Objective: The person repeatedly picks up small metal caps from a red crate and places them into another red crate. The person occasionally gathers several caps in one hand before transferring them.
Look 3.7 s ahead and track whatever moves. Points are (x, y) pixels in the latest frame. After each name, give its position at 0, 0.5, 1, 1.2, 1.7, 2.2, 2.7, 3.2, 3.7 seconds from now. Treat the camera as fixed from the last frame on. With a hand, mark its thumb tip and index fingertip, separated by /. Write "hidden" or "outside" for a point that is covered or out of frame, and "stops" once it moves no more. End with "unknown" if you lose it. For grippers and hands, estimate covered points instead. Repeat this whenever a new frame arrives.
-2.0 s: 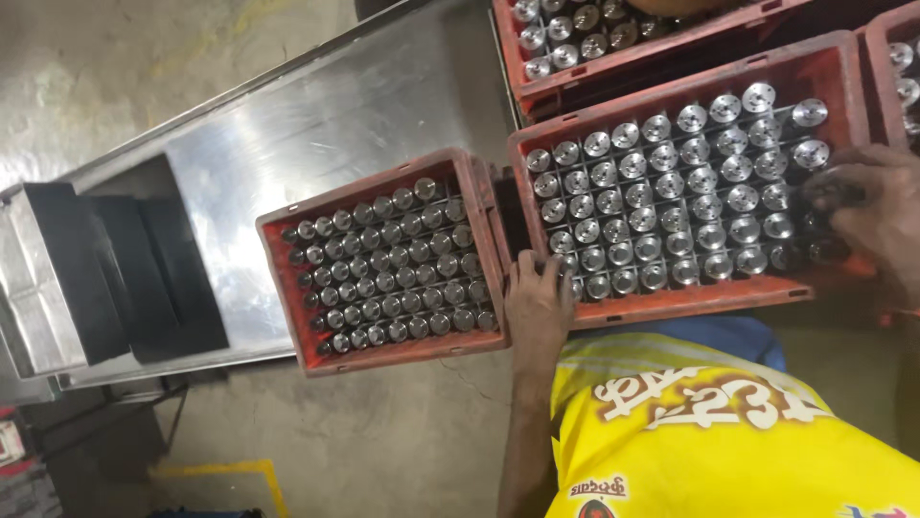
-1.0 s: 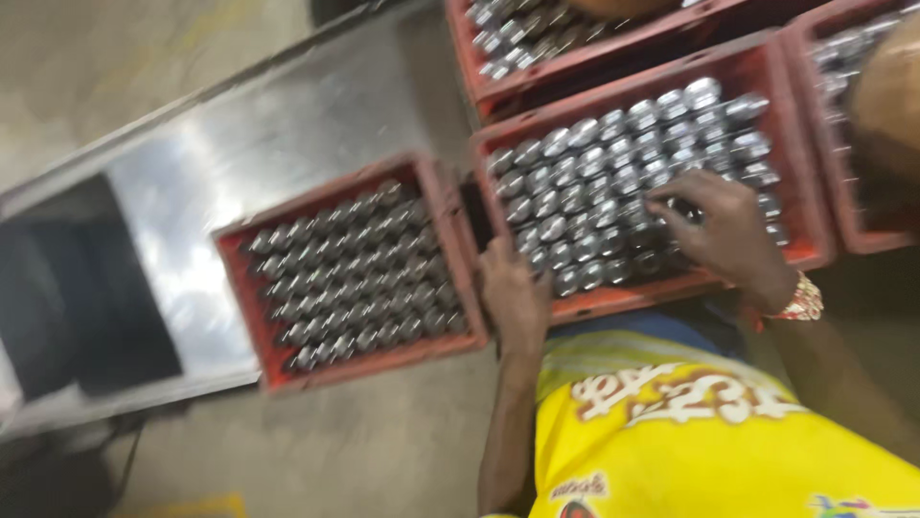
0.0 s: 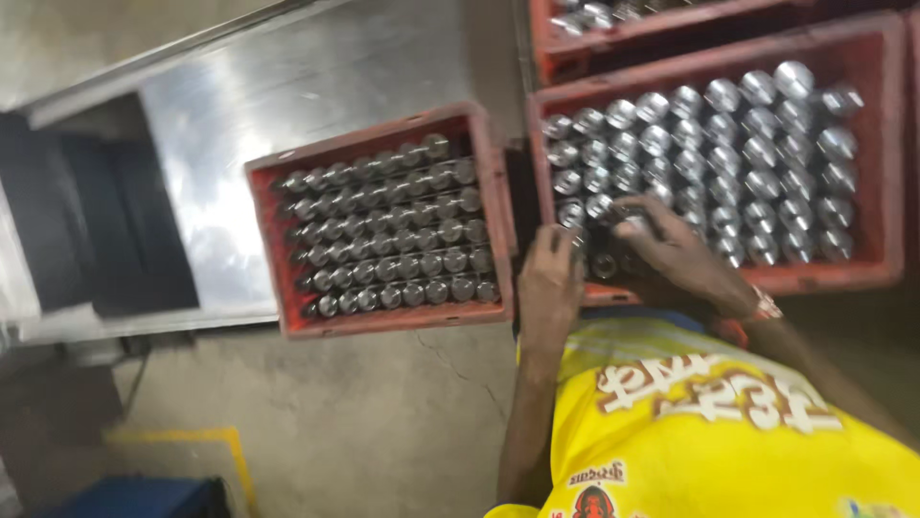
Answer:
shiny steel cylinder: (601, 236) (601, 236) (609, 245) (612, 249) (616, 243) (650, 248) hidden hidden hidden
shiny steel cylinder: hidden hidden (661, 232) (678, 241) (662, 241) (683, 251) hidden hidden hidden
shiny steel cylinder: hidden hidden hidden hidden hidden hidden (726, 226) (789, 247) (735, 228)
left hand: (580, 261)/(576, 230) (592, 252)/(591, 239) (623, 243)/(637, 226) (610, 264)/(613, 230) (635, 251)/(626, 221) (659, 246)/(664, 226) (670, 243)/(700, 218) (672, 248)/(678, 210) (697, 250)/(700, 225)
right hand: (618, 238)/(622, 206) (639, 240)/(646, 223) (646, 248)/(672, 222) (685, 262)/(702, 229) (655, 262)/(661, 217) (667, 271)/(677, 240) (709, 241)/(739, 211) (804, 265)/(822, 229) (720, 253)/(738, 225)

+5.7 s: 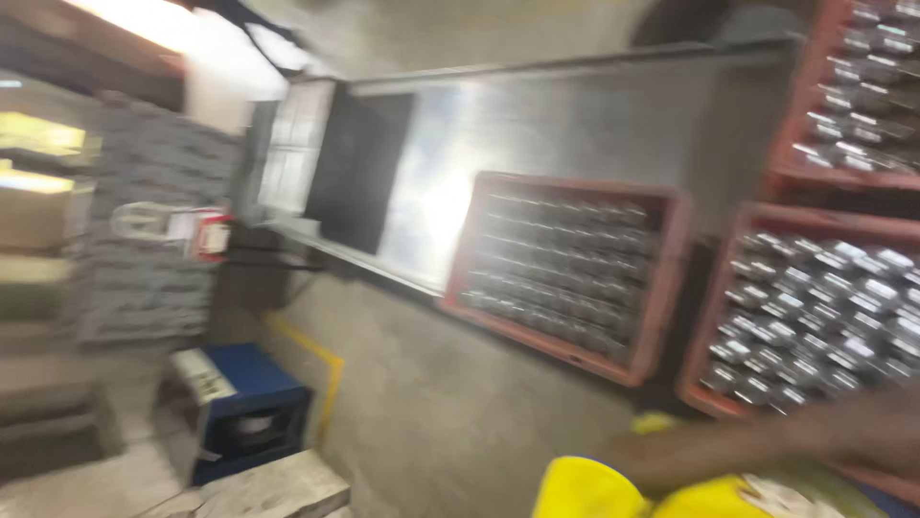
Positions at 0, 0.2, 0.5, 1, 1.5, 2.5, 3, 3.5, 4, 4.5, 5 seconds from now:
shiny steel cylinder: (710, 386) (710, 386) (710, 386) (710, 386) (712, 386) (676, 378) (700, 394) (707, 397) (711, 397) hidden hidden
shiny steel cylinder: hidden hidden (760, 400) (760, 400) (750, 396) (847, 416) (747, 398) stops
shiny steel cylinder: hidden hidden hidden hidden hidden (783, 410) (783, 410) (783, 410) (783, 410) (780, 410) (725, 393)
shiny steel cylinder: hidden hidden hidden hidden hidden hidden hidden (822, 426) (818, 424) (821, 426) outside

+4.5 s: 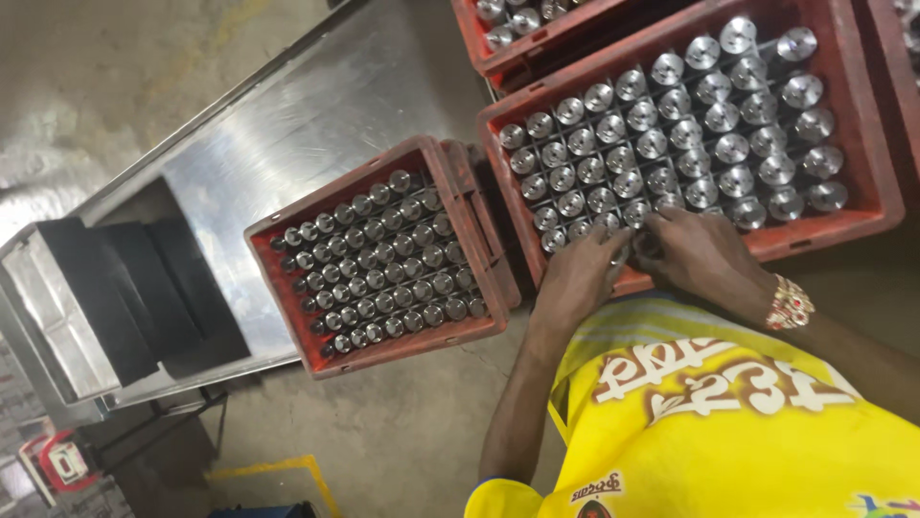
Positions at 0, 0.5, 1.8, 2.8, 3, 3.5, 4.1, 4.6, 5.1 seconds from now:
shiny steel cylinder: (615, 252) (559, 281) hidden hidden hidden (618, 255) stops
shiny steel cylinder: (645, 245) (773, 214) hidden hidden hidden hidden hidden (647, 250) (647, 250)
shiny steel cylinder: hidden hidden (711, 229) (735, 244) (717, 227) hidden hidden hidden hidden
shiny steel cylinder: (746, 213) hidden hidden hidden hidden (743, 222) (733, 219) (761, 225) (741, 225)
shiny steel cylinder: (785, 204) hidden hidden hidden hidden (777, 216) (843, 218) (800, 208) (800, 208)
left hand: (618, 261)/(623, 232) (577, 287)/(563, 252) (665, 256)/(653, 229) (680, 260)/(675, 228) (703, 255)/(699, 233) (751, 228)/(747, 210) (768, 223)/(743, 201) (780, 232)/(778, 211) (759, 242)/(719, 231)
right hand: (636, 259)/(654, 236) (773, 219)/(727, 193) (699, 251)/(725, 216) (723, 265)/(730, 230) (737, 242)/(745, 217) (775, 230)/(789, 210) (823, 237)/(831, 190) (833, 197)/(831, 183) (836, 178)/(838, 161)

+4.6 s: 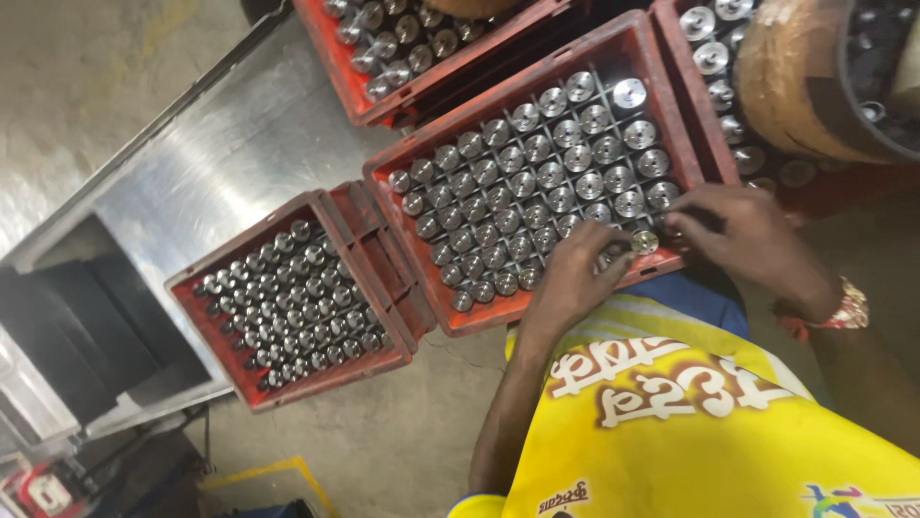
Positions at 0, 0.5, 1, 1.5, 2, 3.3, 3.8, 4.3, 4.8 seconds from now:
shiny steel cylinder: (645, 242) (645, 242) (645, 242) (635, 247) (623, 254) (641, 233) stops
left hand: (628, 260)/(626, 241) (618, 266)/(588, 256) (623, 249)/(597, 260) (651, 238)/(660, 217) (635, 263)/(632, 229) (506, 248)/(502, 242) (499, 243)/(495, 240) (509, 243)/(505, 241) (504, 252)/(503, 246)
right hand: (671, 225)/(671, 212) (672, 209)/(674, 192) (676, 197)/(675, 185) (682, 192)/(683, 186) (699, 182)/(700, 175) unknown

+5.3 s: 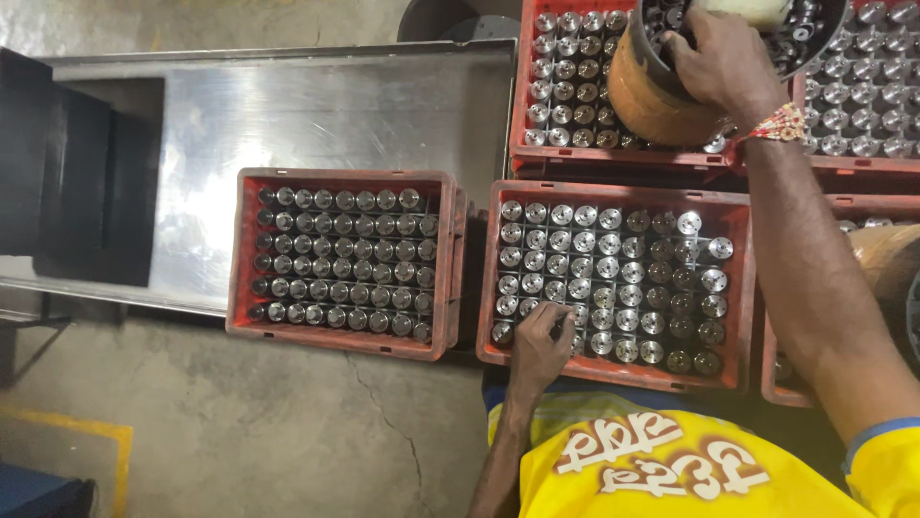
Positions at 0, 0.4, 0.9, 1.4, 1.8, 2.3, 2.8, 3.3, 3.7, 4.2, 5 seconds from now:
handful of small black caps: hidden hidden (668, 189) (517, 300) (499, 309) (475, 273) (439, 267) (434, 265) (441, 277) (435, 270) (436, 269)
left hand: (571, 317)/(570, 309) (570, 317)/(569, 312) (540, 264)/(559, 253) (531, 274)/(562, 281) (524, 272)/(553, 277) (465, 247)/(486, 246) (426, 242)/(445, 238) (417, 241)/(437, 234) (426, 251)/(447, 244) (420, 248)/(437, 241) (424, 245)/(451, 232)

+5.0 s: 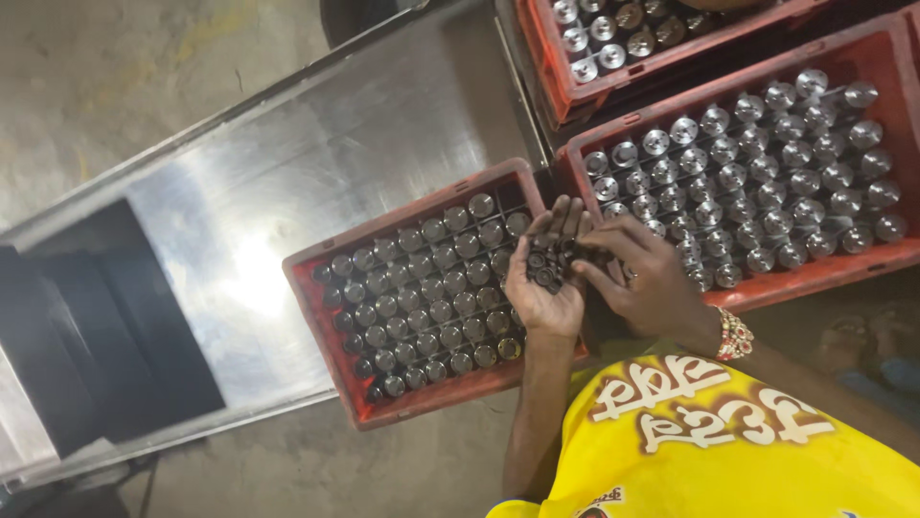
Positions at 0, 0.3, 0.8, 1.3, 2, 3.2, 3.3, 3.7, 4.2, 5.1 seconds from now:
handful of small black caps: (549, 260) (566, 256) (562, 261) (580, 254) (607, 268) (592, 274) (595, 272) (604, 266) (591, 269) (608, 267)
left hand: (521, 241)/(547, 213) (539, 236)/(564, 215) (538, 237)/(560, 220) (557, 228)/(585, 196) (587, 239)/(621, 221) (574, 244)/(603, 213) (578, 244)/(608, 216) (586, 238)/(619, 209) (572, 243)/(601, 219) (597, 238)/(632, 210)
right hand: (584, 269)/(587, 240) (611, 267)/(620, 252) (645, 146)/(656, 134) (635, 229)/(639, 213) (648, 269)/(657, 250) (624, 280)/(626, 257) (628, 273)/(632, 254) (650, 253)/(657, 236) (709, 144)/(715, 127) (644, 276)/(650, 256)

